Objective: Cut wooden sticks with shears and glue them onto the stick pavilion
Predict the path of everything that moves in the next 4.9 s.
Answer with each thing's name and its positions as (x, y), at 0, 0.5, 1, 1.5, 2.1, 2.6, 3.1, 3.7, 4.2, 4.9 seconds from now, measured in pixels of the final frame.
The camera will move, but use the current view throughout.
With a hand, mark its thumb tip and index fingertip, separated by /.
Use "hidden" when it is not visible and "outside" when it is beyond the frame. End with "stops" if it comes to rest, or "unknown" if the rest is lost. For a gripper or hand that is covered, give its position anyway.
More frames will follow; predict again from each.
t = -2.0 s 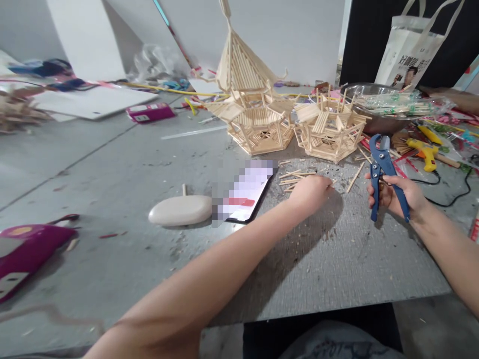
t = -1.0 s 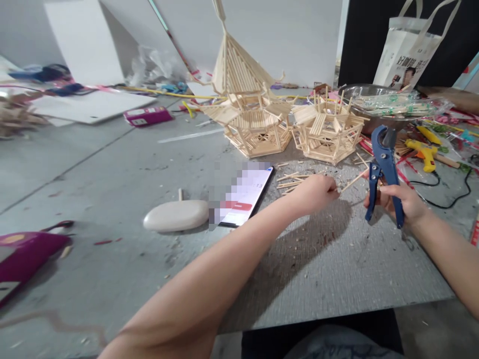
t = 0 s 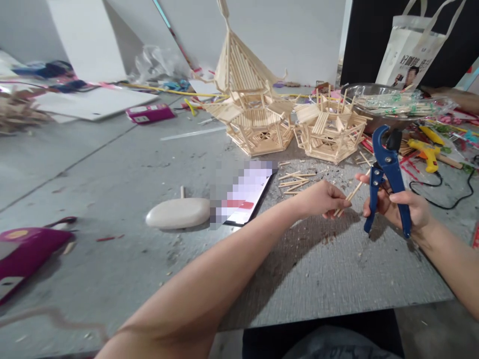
blue shears: (388, 172) (381, 177) (379, 184) (393, 170) (390, 169) (383, 172) (366, 180) (358, 187) stops
wooden stick: (351, 194) (355, 194) (356, 193) (339, 167) (344, 172) (341, 168) (341, 162) (355, 165) stops
left hand: (355, 206)/(344, 217) (353, 212)/(348, 218) (353, 217)/(351, 224) (345, 192)/(346, 195) (342, 195)/(343, 199) (344, 195)/(347, 195) (336, 184)/(336, 193) (333, 182)/(334, 185) stops
right hand: (389, 196)/(369, 185) (382, 210)/(362, 188) (382, 222)/(357, 197) (384, 201)/(372, 179) (380, 197)/(369, 181) (374, 196)/(366, 187) (373, 198)/(374, 172) (367, 205)/(368, 179) (366, 205)/(366, 182) (367, 206)/(366, 191)

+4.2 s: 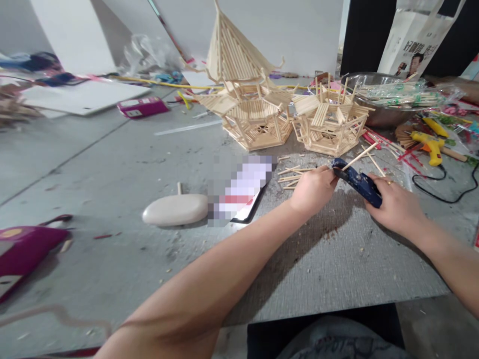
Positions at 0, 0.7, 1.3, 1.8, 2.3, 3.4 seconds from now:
blue shears: (359, 182) (360, 184) (364, 200) (364, 200) (362, 197) (362, 197)
wooden stick: (358, 158) (357, 157) (348, 176) stops
left hand: (334, 176)/(335, 182) (336, 176)/(335, 183) (333, 192)/(331, 199) (333, 191)/(330, 195) stops
right hand: (368, 200)/(368, 177) (368, 201)/(367, 185) (364, 213)/(372, 215) (361, 213)/(372, 216) (349, 199)/(368, 215) (348, 201)/(366, 214)

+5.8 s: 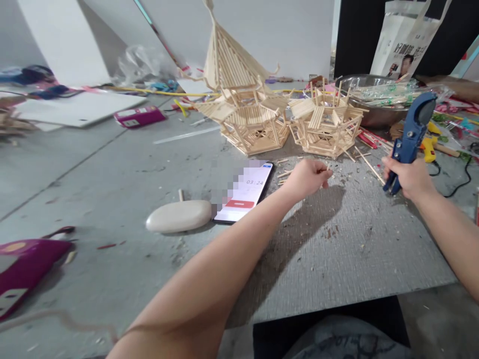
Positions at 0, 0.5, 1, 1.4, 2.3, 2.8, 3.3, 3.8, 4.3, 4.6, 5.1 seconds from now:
blue shears: (410, 138) (340, 160) (349, 151) (357, 145) (349, 156) (350, 164) (357, 152) (358, 149) (348, 161) (344, 166) (343, 166)
wooden stick: (350, 156) (346, 159) (343, 163) (340, 166) (331, 168) (331, 170) (330, 170) (337, 181) stops
short wooden stick: (327, 172) (341, 192) (343, 195) (335, 168) (333, 176) (333, 179) (335, 180) (337, 183) hidden hidden hidden
left hand: (331, 174)/(327, 185) (339, 195)/(333, 204) (342, 198)/(334, 207) (343, 166)/(342, 178) (334, 164)/(333, 171) (338, 168)/(336, 173) (340, 173)/(336, 176) (339, 189)/(335, 192) (341, 188)/(336, 196) unknown
right hand: (382, 159)/(383, 161) (358, 160)/(351, 153) (357, 159)/(354, 153) (341, 178)/(345, 174) (338, 188)/(342, 176) (341, 190)/(341, 171) (343, 180)/(348, 171) (347, 173)/(351, 170) (342, 181)/(344, 175) stops

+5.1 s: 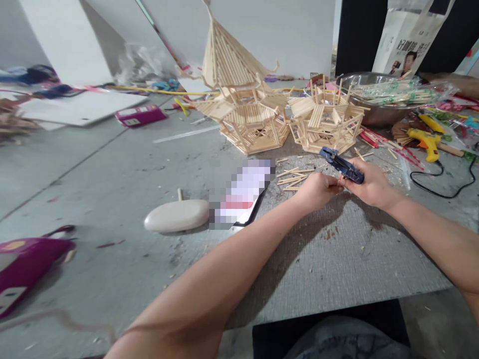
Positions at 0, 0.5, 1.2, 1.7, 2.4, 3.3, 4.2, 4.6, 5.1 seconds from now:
blue shears: (344, 166) (349, 157) (349, 164) (357, 143) (340, 164) (355, 164) (350, 174) (349, 174) (357, 191)
wooden stick: (340, 182) (340, 186) (342, 182) (327, 160) (327, 157) (330, 158) (326, 168) (325, 169) (332, 187)
short wooden stick: hidden (338, 192) hidden hidden hidden (326, 163) (321, 179) (320, 182) (327, 198)
left hand: (342, 188)/(342, 195) (344, 185)/(341, 198) (343, 190)/(340, 199) (329, 170)/(328, 180) (320, 164)/(320, 173) (327, 168)/(327, 178) (329, 175)/(324, 185) (328, 177)/(323, 185) (336, 191)/(326, 199)
right hand: (341, 182)/(341, 175) (343, 177)/(345, 174) (344, 181)/(345, 176) (357, 168)/(357, 155) (350, 180)/(350, 160) (359, 182)/(360, 178) (357, 190)/(359, 189) (356, 190)/(359, 191) (363, 206)/(368, 210)

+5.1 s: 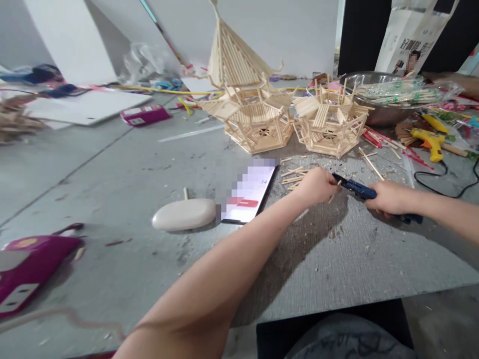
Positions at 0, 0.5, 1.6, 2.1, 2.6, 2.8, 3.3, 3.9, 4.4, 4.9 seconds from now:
blue shears: (361, 190) (359, 192) (379, 169) (380, 154) (409, 131) (377, 148) (367, 160) (406, 146) (393, 143) (376, 157)
long wooden stick: (373, 167) (373, 167) (373, 167) (373, 167) (373, 167) (373, 167) (377, 173) (368, 143) (346, 141) (350, 142)
short wooden stick: (332, 197) (331, 199) hidden hidden (323, 167) (328, 169) (341, 176) (359, 186) (341, 177) (341, 179)
left hand: (340, 190)/(331, 199) (339, 193)/(333, 201) (309, 172)/(306, 178) unknown
right hand: (367, 205)/(372, 209) (365, 206)/(376, 214) (383, 174)/(364, 183) (373, 161)/(368, 155) (391, 150)/(399, 148) (378, 165)/(385, 159) (379, 175)/(377, 168) (361, 173)/(366, 170) (366, 166)/(370, 162) (365, 173)/(368, 166)

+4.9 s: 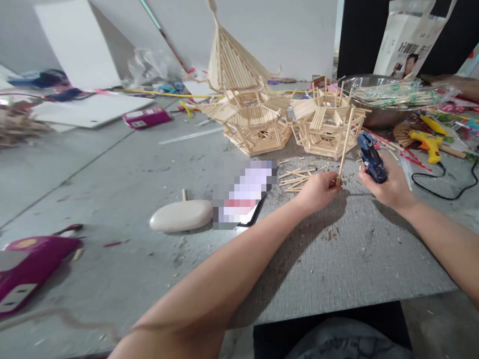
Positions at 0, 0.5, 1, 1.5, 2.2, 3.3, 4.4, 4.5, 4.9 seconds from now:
blue shears: (372, 159) (369, 164) (369, 161) (364, 157) (349, 170) (348, 176) (362, 196) stops
long wooden stick: (346, 144) (346, 156) (345, 148) (341, 144) (354, 132) (353, 138) (354, 170) (354, 170) (369, 153)
short wooden stick: (338, 181) (339, 181) (340, 181) (336, 180) hidden hidden hidden hidden (336, 191)
left hand: (340, 189)/(340, 192) (338, 189)/(340, 192) (341, 188)/(341, 192) (340, 184)/(340, 188) (324, 173)/(327, 173) (329, 181)/(328, 189) (335, 200)/(332, 207) stops
right hand: (361, 174)/(364, 168) (360, 179)/(363, 168) (361, 178)/(363, 166) (366, 173)/(367, 155) (360, 185)/(359, 163) (359, 188)/(362, 183) (366, 210)/(376, 216) (365, 210)/(376, 216) (362, 210)/(372, 212)

